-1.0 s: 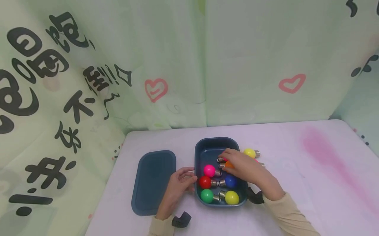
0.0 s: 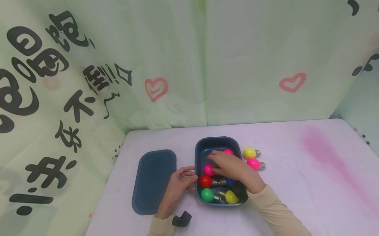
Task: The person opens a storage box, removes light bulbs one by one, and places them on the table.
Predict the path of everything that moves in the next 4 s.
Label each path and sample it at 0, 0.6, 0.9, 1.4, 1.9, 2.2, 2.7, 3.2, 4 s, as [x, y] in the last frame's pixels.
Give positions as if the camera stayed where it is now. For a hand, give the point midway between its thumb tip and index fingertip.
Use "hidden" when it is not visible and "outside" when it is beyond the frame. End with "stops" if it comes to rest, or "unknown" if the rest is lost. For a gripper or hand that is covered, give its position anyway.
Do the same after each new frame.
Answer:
pink light bulb: [210, 170] [209, 170] [209, 170] [209, 170] [213, 167] [217, 165] [225, 165] [233, 165] [248, 168]
right hand: [214, 166] [212, 168] [211, 168] [212, 169] [216, 168] [220, 166] [228, 167] [236, 166] [250, 169]

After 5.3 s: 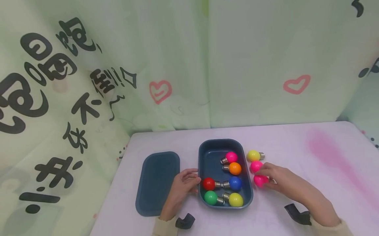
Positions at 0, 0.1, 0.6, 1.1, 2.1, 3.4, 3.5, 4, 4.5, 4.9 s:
right hand: [262, 184] [262, 184] [262, 185] [262, 184] [251, 174] [220, 178] [218, 179] [215, 181] [212, 183] [212, 182]

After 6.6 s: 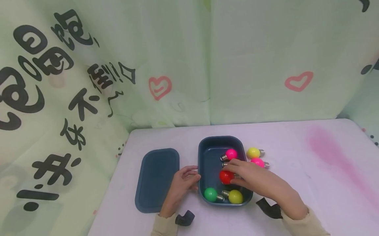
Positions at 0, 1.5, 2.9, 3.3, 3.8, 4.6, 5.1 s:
red light bulb: [227, 177] [261, 182] [266, 191] stops
right hand: [231, 179] [262, 185] [267, 193] [267, 193] [259, 188] [237, 185] [224, 187]

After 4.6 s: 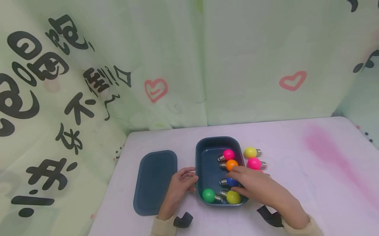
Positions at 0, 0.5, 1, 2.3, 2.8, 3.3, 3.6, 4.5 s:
green light bulb: [210, 196] [210, 196] [210, 196] [209, 188] [216, 181] [225, 170] [231, 164] [243, 149]
right hand: [234, 185] [222, 187] [215, 189] [212, 189] [219, 182] [228, 173] [234, 168] [246, 156]

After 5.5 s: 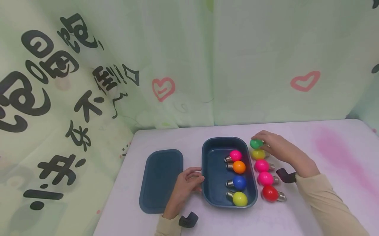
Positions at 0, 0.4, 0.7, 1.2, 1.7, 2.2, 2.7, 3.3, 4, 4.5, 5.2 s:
right hand: [258, 147] [259, 145] [258, 145] [258, 148] [259, 149] [251, 152] [244, 151] [236, 153] stops

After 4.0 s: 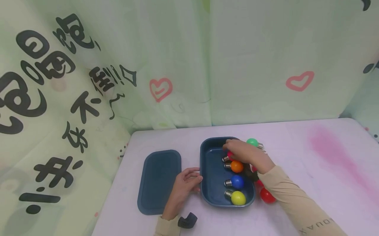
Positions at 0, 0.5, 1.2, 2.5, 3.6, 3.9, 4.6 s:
pink light bulb: [230, 156] [229, 156] [231, 152] [260, 143] [273, 146] stops
right hand: [230, 154] [231, 155] [232, 153] [260, 148] [274, 149] stops

